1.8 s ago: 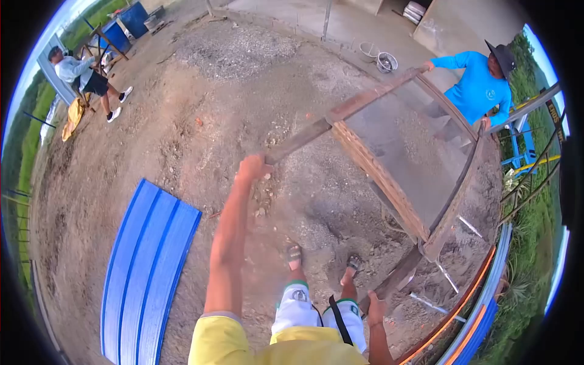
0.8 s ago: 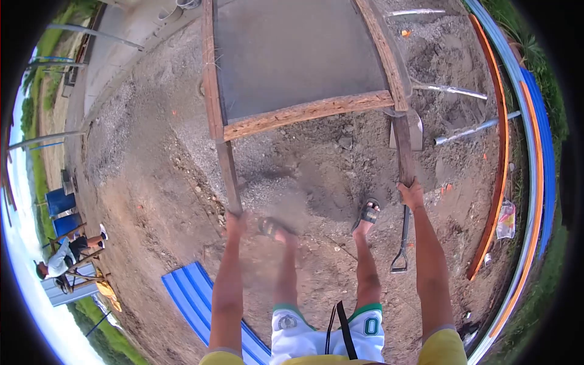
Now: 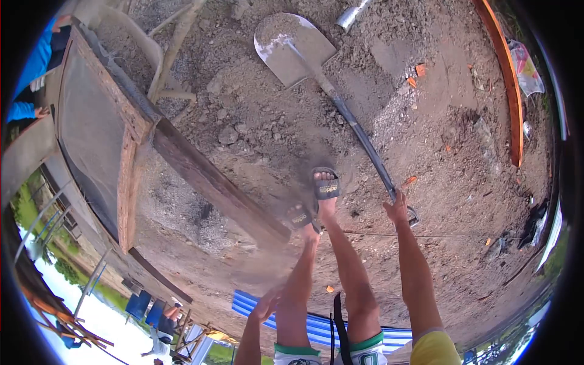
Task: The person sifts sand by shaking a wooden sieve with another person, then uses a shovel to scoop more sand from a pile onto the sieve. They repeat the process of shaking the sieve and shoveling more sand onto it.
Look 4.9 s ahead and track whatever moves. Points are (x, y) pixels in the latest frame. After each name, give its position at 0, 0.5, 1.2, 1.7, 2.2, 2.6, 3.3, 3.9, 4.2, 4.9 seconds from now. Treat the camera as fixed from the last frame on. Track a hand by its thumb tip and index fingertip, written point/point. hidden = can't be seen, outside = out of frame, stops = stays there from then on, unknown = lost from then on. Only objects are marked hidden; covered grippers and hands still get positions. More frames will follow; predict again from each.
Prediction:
metal shovel with black D-handle: (345, 111) (352, 163) (328, 174) (305, 129) (293, 92) (294, 85) (336, 114) (336, 195) (343, 239) (385, 289)
left hand: (276, 289)/(284, 288) (317, 256)/(316, 250) (346, 200)/(341, 202) (334, 133)/(329, 145) (320, 99)/(317, 108) (323, 98)/(308, 94) (331, 97)/(315, 103) (351, 180)/(349, 187) (365, 234)/(361, 237) (418, 346)/(413, 345)
right hand: (385, 203)/(398, 189) (376, 268)/(383, 250) (380, 337)/(366, 336) (365, 284)/(346, 283) (346, 200)/(337, 198) (358, 189)/(352, 188) (385, 224)/(385, 221) (377, 308)/(378, 309) (365, 348)/(368, 345) outside

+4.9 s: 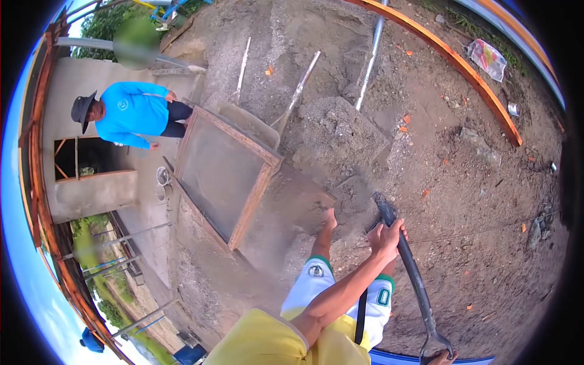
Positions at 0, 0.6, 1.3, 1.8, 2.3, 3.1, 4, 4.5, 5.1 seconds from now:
wooden-framed mesh sieve: (222, 172) (222, 172) (222, 172) (222, 172) (222, 172) (228, 184) (214, 183) (200, 188) (220, 203)
metal shovel with black D-handle: (392, 224) (275, 225) (329, 194) (384, 202) (363, 164) stops
left hand: (402, 220)/(400, 223) (257, 210)/(261, 212) (330, 193)/(329, 189) (393, 206)/(388, 204) (319, 246)/(322, 247) (270, 280)/(271, 281) (274, 295)/(275, 298) (259, 306)/(263, 308) (290, 328)/(291, 330)
right hand: (451, 346)/(455, 344) (391, 265)/(394, 264) (445, 276)/(444, 282) (443, 290)/(440, 294) (434, 196)/(437, 196) (319, 203)/(326, 186) (321, 207)/(328, 201) (313, 223)/(325, 214) (369, 251)/(375, 241)

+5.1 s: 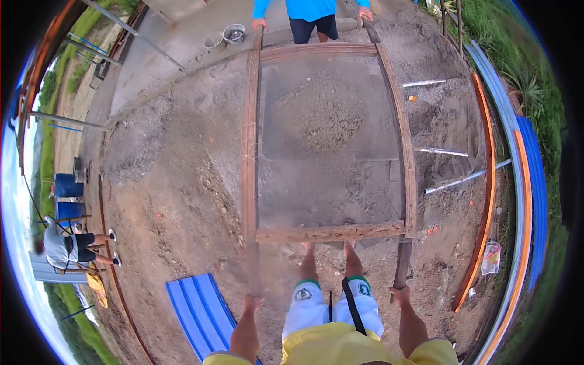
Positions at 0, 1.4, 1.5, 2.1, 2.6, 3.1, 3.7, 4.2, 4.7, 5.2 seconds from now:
wooden-framed mesh sieve: (328, 137) (322, 129) (321, 140) (320, 104) (323, 105) (320, 136) (313, 100) (316, 101) (318, 136) (315, 87)
left hand: (263, 296)/(260, 298) (251, 286)/(246, 288) (254, 298)/(250, 299) (240, 254)/(235, 256) (248, 251)/(245, 255) (249, 291)/(247, 292) (234, 248)/(230, 252) (237, 242)/(234, 247) (249, 292)/(243, 291) (229, 228)/(223, 231)
right hand: (389, 288)/(394, 284) (383, 284)/(389, 284) (380, 294)/(384, 294) (386, 255)/(394, 258) (387, 249)/(392, 251) (376, 291)/(379, 290) (380, 249)/(387, 252) (381, 244)/(389, 246) (372, 289)/(377, 289) (384, 229)/(392, 233)

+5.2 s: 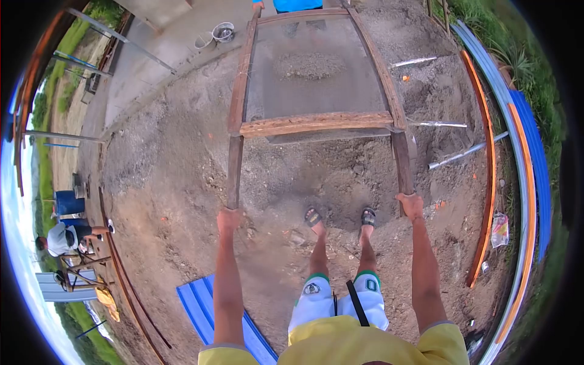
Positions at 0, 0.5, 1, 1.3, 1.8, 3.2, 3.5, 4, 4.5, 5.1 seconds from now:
wooden-framed mesh sieve: (313, 68) (322, 110) (321, 106) (322, 104) (324, 113) (320, 76) (323, 123) (317, 75) (321, 102) (327, 124)
left hand: (241, 212)/(234, 217) (261, 268)/(258, 270) (256, 265)/(251, 267) (257, 258)/(254, 260) (264, 273)/(258, 272) (249, 221)/(243, 225) (267, 284)/(263, 283) (250, 223)/(243, 227) (266, 257)/(263, 261) (274, 286)/(269, 286)
right hand: (398, 195)/(406, 199) (391, 254)/(395, 255) (392, 254)/(398, 253) (392, 244)/(398, 247) (394, 260)/(399, 260) (403, 204)/(410, 204) (397, 267)/(401, 267) (404, 205)/(412, 207) (398, 239)/(404, 243) (401, 264)/(404, 264)

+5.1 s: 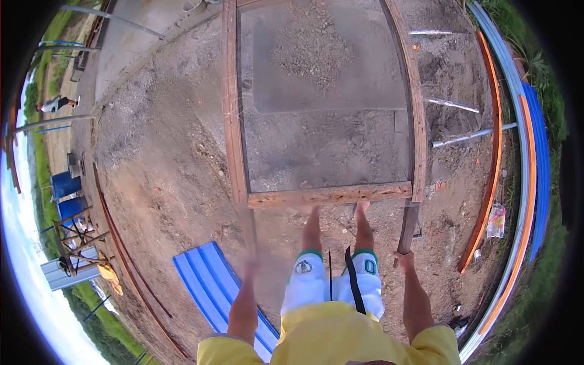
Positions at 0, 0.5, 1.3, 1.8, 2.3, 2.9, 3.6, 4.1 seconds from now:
wooden-framed mesh sieve: (324, 93) (320, 41) (325, 31) (363, 49) (297, 40) (250, 43) (340, 43) (417, 48)
left hand: (263, 266)/(258, 266) (238, 199)/(232, 201) (247, 205)/(237, 205) (320, 225)/(305, 224) (266, 212)/(262, 204) (250, 228)/(247, 226) (229, 254)/(214, 250) (262, 250)/(237, 244)
right hand: (394, 253)/(397, 252) (408, 186)/(414, 190) (411, 189)/(417, 191) (463, 202)/(465, 204) (445, 202)/(454, 199) (422, 237)/(437, 231) (440, 239)/(448, 229) (466, 219)/(471, 210)

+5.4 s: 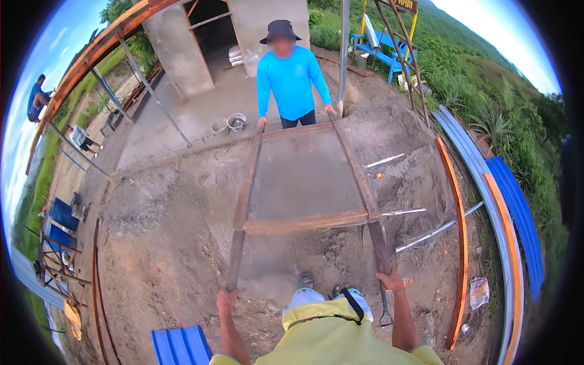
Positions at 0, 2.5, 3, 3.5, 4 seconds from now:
wooden-framed mesh sieve: (301, 176) hidden (310, 171) (309, 166) (304, 167)

